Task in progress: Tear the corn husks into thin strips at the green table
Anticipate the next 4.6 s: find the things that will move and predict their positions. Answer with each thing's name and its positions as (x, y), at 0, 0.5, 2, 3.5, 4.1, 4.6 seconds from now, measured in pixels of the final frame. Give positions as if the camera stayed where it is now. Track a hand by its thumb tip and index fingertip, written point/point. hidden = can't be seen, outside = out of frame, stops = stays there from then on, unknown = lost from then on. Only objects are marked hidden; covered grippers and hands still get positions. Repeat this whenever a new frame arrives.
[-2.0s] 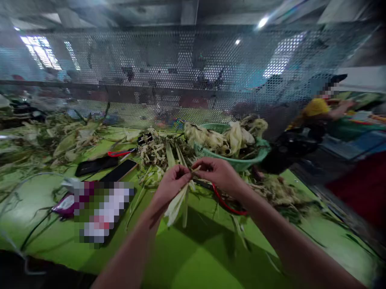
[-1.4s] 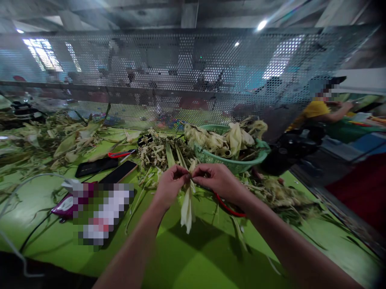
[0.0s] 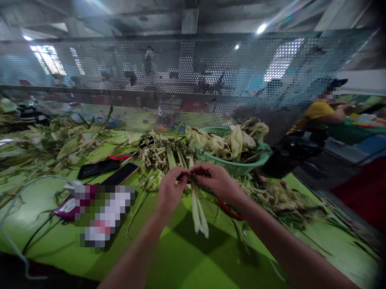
pale corn husk bundle: (195, 197) (194, 197) (192, 189) (185, 186) (193, 196) (190, 193)
left hand: (186, 177)/(190, 176) (188, 180)/(191, 178) (190, 177)/(188, 175) (183, 172)/(181, 172) (191, 180)/(191, 178) (188, 174)/(185, 174)
right hand: (194, 177)/(189, 175) (197, 176)/(194, 175) (199, 172)/(198, 171) (193, 183)/(195, 183) (195, 178)/(196, 178) (201, 167)/(203, 167)

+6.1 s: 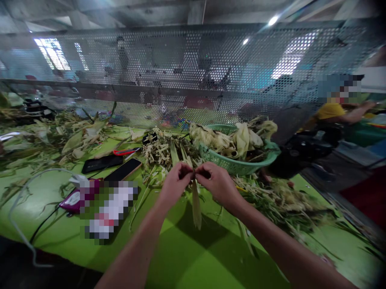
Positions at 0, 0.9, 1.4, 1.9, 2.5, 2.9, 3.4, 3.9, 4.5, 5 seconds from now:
pale corn husk bundle: (195, 193) (190, 192) (191, 190) (193, 190) (191, 190) (194, 188) (194, 185) (191, 180) (197, 181) (190, 181)
left hand: (192, 175)/(191, 172) (188, 175)/(193, 173) (188, 177)/(194, 174) (189, 177)/(191, 175) (191, 174)/(190, 172) (192, 174)/(193, 173) (187, 175)/(189, 174) (184, 171)/(185, 173) (198, 176)/(192, 177) (187, 172)/(187, 176)

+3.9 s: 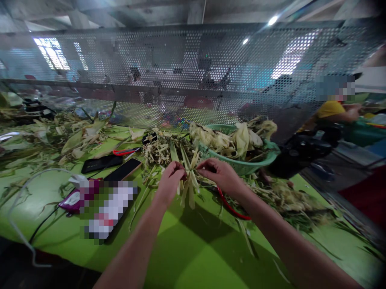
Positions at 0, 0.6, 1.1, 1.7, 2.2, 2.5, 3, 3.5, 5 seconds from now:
left hand: (184, 171)/(184, 173) (197, 176)/(191, 177) (187, 172)/(187, 176) (193, 173)/(193, 170) (192, 172)/(187, 171) (194, 174)/(191, 170) (194, 174)/(189, 172) stops
right hand: (199, 170)/(198, 169) (198, 171)/(196, 172) (197, 168)/(197, 170) (196, 170)/(195, 172) (193, 176)/(194, 175) (199, 175)/(197, 176) (198, 173)/(197, 170) (195, 173)/(197, 173) (253, 208)/(239, 194)

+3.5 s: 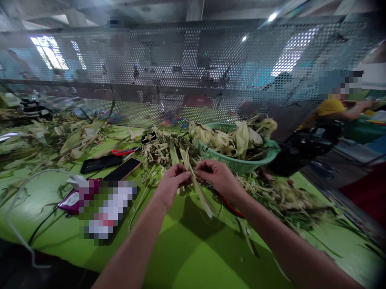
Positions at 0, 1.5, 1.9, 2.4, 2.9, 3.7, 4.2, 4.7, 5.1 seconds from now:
pale corn husk bundle: (196, 184) (190, 187) (186, 183) (186, 183) (186, 184) (187, 182) (190, 183) stops
scissors with red and yellow handles: (224, 201) (224, 201) (224, 201) (220, 196) (229, 194) (211, 212) (203, 207) (206, 206) (208, 207)
left hand: (193, 173)/(186, 171) (190, 173)/(187, 173) (186, 169)/(183, 170) (186, 169)/(183, 172) (184, 168)/(183, 170) (184, 167)/(181, 169) (186, 169)/(185, 171) stops
right hand: (195, 172)/(197, 172) (253, 207)/(239, 192) (286, 201)/(280, 198) (246, 204)/(231, 193) (247, 202)/(231, 182) (221, 215)/(213, 196) (208, 204)/(203, 198) stops

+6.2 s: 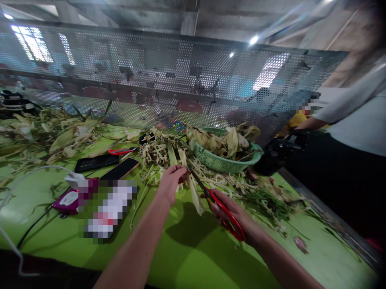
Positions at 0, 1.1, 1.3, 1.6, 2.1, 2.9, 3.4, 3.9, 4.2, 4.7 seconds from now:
pale corn husk bundle: (191, 183) (190, 183) (188, 182) (188, 177) (195, 178) (220, 206) (229, 216) (230, 206) (235, 205) (222, 204)
scissors with red and yellow handles: (215, 200) (219, 198) (222, 194) (229, 192) (245, 202) outside stops
left hand: (188, 169)/(187, 170) (189, 168)/(186, 170) (187, 166)/(184, 168) (184, 164)/(179, 165) (188, 168)/(181, 167) (204, 211)/(192, 201) (206, 213)/(204, 210) (214, 218)/(214, 223) (219, 220)/(217, 225) (209, 210)/(204, 213)
right hand: (210, 203)/(203, 193) (214, 201)/(206, 195) (217, 198)/(211, 190) (234, 197)/(228, 185) (235, 195)/(228, 190) (244, 227)/(236, 213) (254, 219)/(243, 215) (262, 221)/(255, 206) (260, 219)/(253, 214) (240, 248)/(236, 243)

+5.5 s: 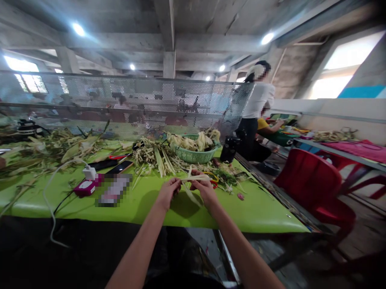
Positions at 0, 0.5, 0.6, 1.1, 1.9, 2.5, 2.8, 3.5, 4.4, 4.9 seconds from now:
pale corn husk bundle: (189, 181) (196, 188) (195, 185) (189, 177) (183, 180) (189, 183) (186, 184) (181, 181) (179, 178) (180, 183)
left hand: (183, 180)/(181, 185) (191, 188)/(192, 190) (190, 187)/(191, 190) (184, 182)/(185, 186) (191, 187)/(191, 188) (184, 180)/(184, 185) (181, 178)/(179, 184) (182, 182)/(182, 185) (180, 181)/(179, 184) (184, 184)/(183, 188)
right hand: (191, 179)/(190, 177) (191, 182)/(191, 179) (189, 183)/(189, 182) (193, 179)/(192, 178) (189, 184)/(190, 179) (191, 183)/(192, 175) (188, 185)/(190, 183) (185, 189)/(181, 188) (185, 186)/(185, 181) (190, 180)/(189, 182)

